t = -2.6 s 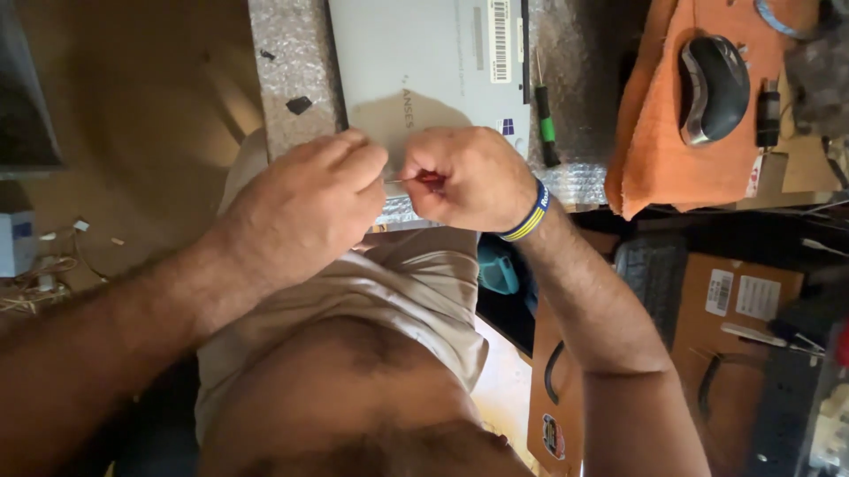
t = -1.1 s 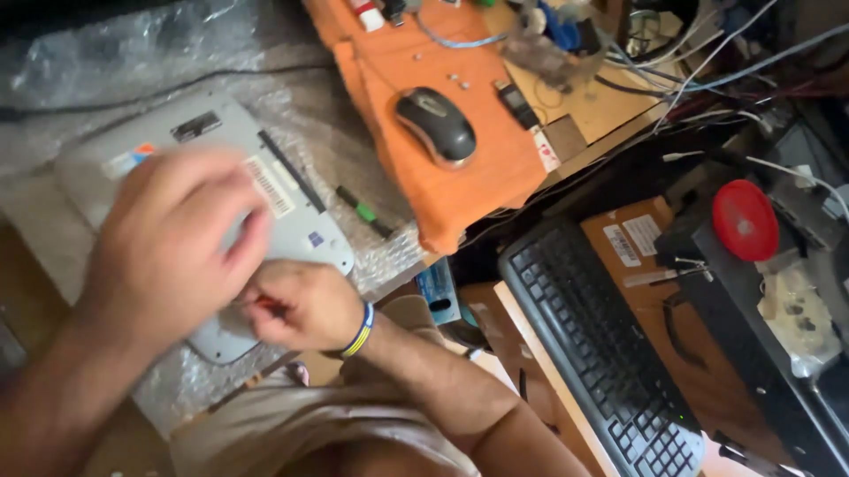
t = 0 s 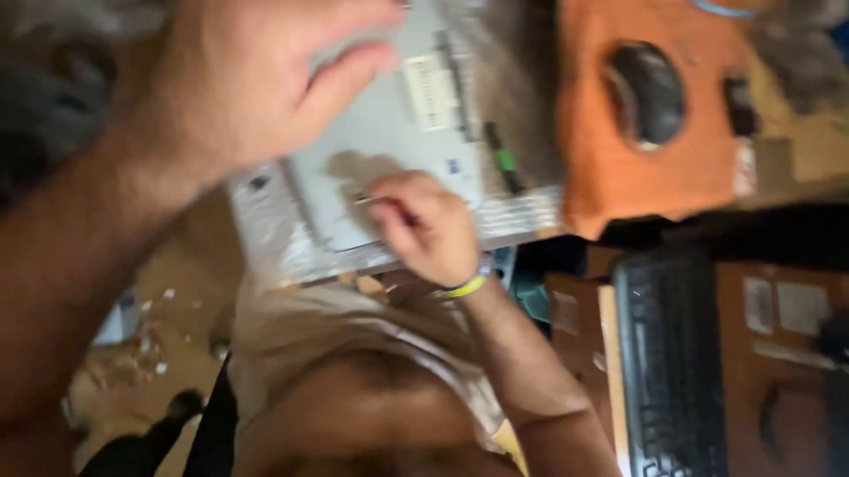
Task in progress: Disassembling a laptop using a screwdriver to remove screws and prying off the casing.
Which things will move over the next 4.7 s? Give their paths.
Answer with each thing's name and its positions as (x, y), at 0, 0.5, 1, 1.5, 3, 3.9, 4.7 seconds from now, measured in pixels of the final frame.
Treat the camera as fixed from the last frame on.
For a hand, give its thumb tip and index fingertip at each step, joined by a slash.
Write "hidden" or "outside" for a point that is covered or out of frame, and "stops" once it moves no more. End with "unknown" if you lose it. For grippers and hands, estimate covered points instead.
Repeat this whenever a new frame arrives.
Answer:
small red screwdriver: (382, 203) (350, 181) (314, 176) (287, 180) (313, 179) (334, 164) hidden
right hand: (377, 208)/(370, 197) (353, 191)/(343, 172) (333, 187)/(318, 174) (296, 184)/(297, 204) (328, 192)/(326, 190) (333, 170)/(324, 177) (302, 187)/(301, 183)

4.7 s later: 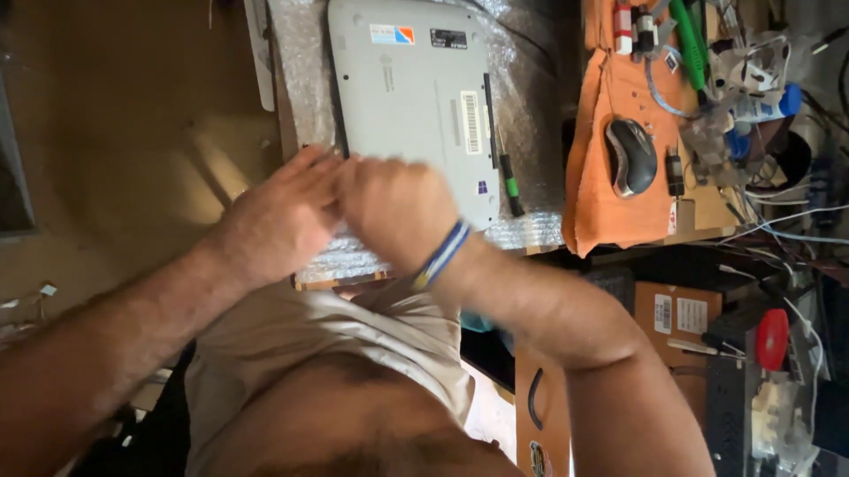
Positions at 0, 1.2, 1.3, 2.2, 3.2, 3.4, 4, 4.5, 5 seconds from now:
silver laptop: (414, 122) (414, 122) (414, 122) (414, 122) (414, 122) (414, 122) (402, 129) (412, 150) (379, 122)
small red screwdriver: hidden (409, 180) (407, 186) (437, 178) (439, 198) (477, 246) (485, 254) (531, 227) (484, 20)
left hand: (347, 206)/(356, 196) (353, 163)/(350, 175) (359, 164)/(352, 179) (439, 91)/(444, 100) (639, 58)/(643, 50) (456, 40)/(454, 18) (422, 18)/outside (333, 51)/(286, 47) (287, 165)/(282, 175)
right hand: (368, 188)/(362, 184) (398, 184)/(398, 176) (396, 190)/(392, 182) (424, 177)/(426, 171) (440, 208)/(433, 195) (477, 252)/(470, 250) (487, 263)/(483, 261) (532, 234)/(529, 240) (487, 33)/(484, 39)

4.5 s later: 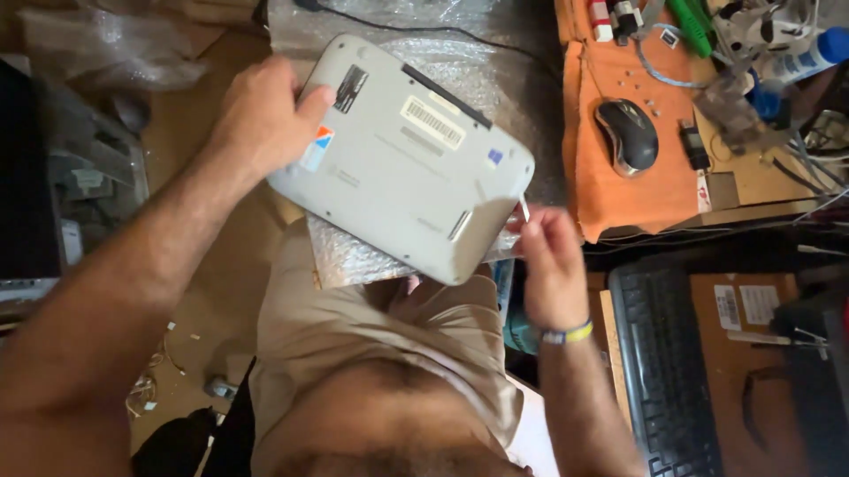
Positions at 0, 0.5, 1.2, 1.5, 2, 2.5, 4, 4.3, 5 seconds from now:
silver laptop: (401, 159) (369, 139) (378, 123) (384, 127) stops
small red screwdriver: (527, 216) (455, 39) (429, 72) (418, 88) (503, 240) (481, 242) (480, 220) stops
left hand: (328, 90)/(295, 95) (294, 183)/(295, 193) (363, 251)/(371, 249) (368, 297)/(380, 279) (437, 290)/(443, 284) (443, 264)/(452, 227) (440, 264)/(450, 226) (440, 264)/(438, 232) (444, 260)/(451, 223)
right hand: (529, 223)/(526, 229) (459, 49)/(460, 56) (391, 41)/(401, 48) (417, 93)/(420, 89) (498, 245)/(500, 233) (476, 241)/(473, 231) (473, 224)/(472, 220) (448, 244)/(448, 250) (472, 227)/(470, 224)

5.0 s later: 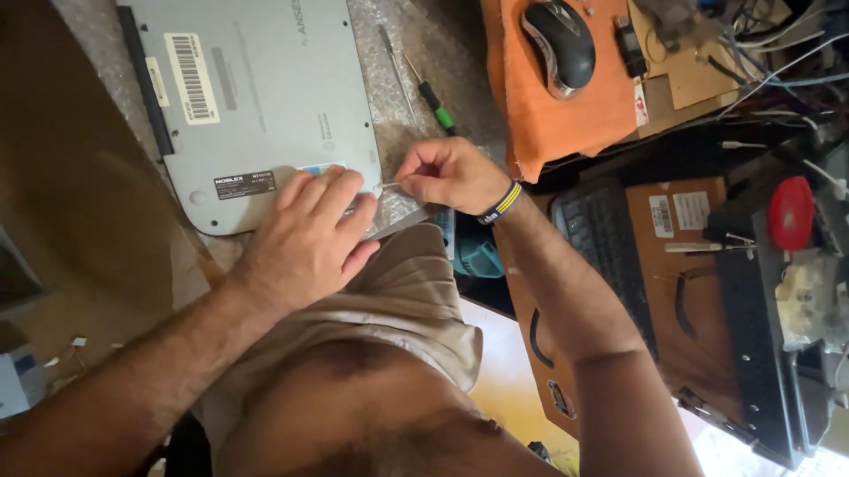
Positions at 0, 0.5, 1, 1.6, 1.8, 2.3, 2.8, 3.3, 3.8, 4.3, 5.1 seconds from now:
small red screwdriver: (402, 183) (414, 188) (409, 206) (424, 203) (431, 199) (397, 198) (386, 193) (405, 180) (406, 181) (406, 182) (423, 185)
left hand: (376, 236)/(374, 195) (383, 198)/(377, 193) (385, 189)/(382, 194) (386, 198)/(373, 187) (379, 208)/(369, 177) (383, 200)/(369, 182) (386, 192)/(370, 180) (387, 195)/(375, 181) (379, 198)/(371, 187) (384, 186)/(376, 183) (389, 194)/(379, 191)
right hand: (401, 190)/(397, 186) (398, 196)/(399, 190) (399, 204)/(409, 197) (405, 202)/(408, 198) (411, 200)/(414, 195) (391, 210)/(404, 209) (394, 210)/(404, 218) (399, 190)/(402, 190) (382, 197)/(390, 199) (395, 193)/(397, 192) (412, 199)/(412, 194)

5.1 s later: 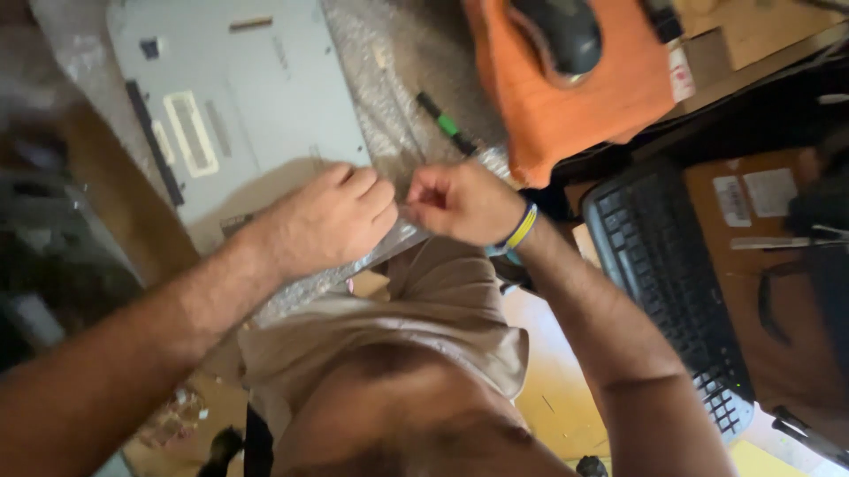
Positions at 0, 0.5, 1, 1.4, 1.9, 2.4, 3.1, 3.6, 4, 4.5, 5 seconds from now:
small red screwdriver: (414, 203) (436, 214) (474, 236) (514, 247) (768, 273) (763, 259) (757, 241) stops
thin metal pry tool: (403, 112) (403, 112) (403, 112) (403, 112) (403, 112) (403, 112) (403, 112) (403, 112) (403, 112) (391, 101) (453, 216)
left hand: (382, 214)/(374, 211) outside outside outside unknown
right hand: (412, 215)/(412, 209) (434, 219)/(428, 211) (471, 238)/(463, 230) (521, 255)/(504, 231) (749, 279)/(781, 284) (754, 260)/(782, 272) (494, 215)/(501, 189) (418, 148)/(440, 138) (429, 137)/(430, 128) (425, 157)/(426, 140) (458, 202)/(454, 203)

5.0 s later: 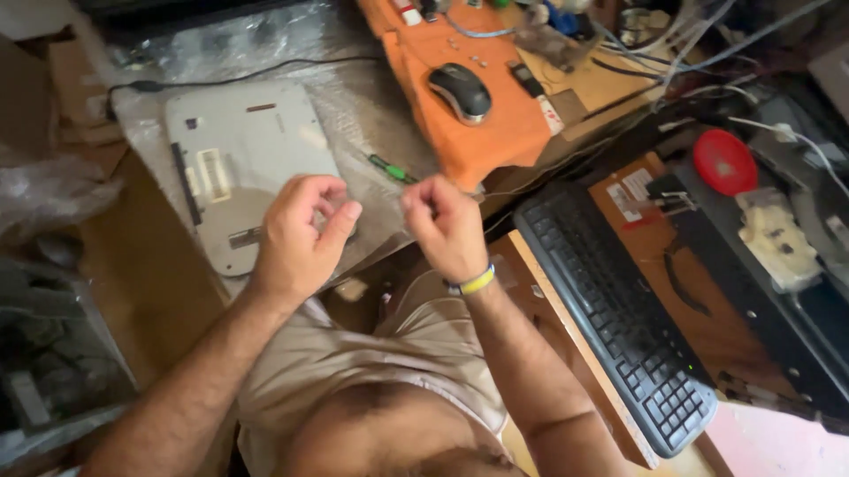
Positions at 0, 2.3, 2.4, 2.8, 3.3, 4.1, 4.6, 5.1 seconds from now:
green and black screwdriver: (390, 168) (390, 168) (390, 168) (390, 168) (390, 167) (374, 211) (366, 209) (364, 199)
right hand: (408, 199)/(406, 203) outside outside (657, 377)/(647, 366) (406, 190)/(410, 171) (396, 213)/(400, 207) (380, 209)/(387, 203) (337, 217)/(388, 196)

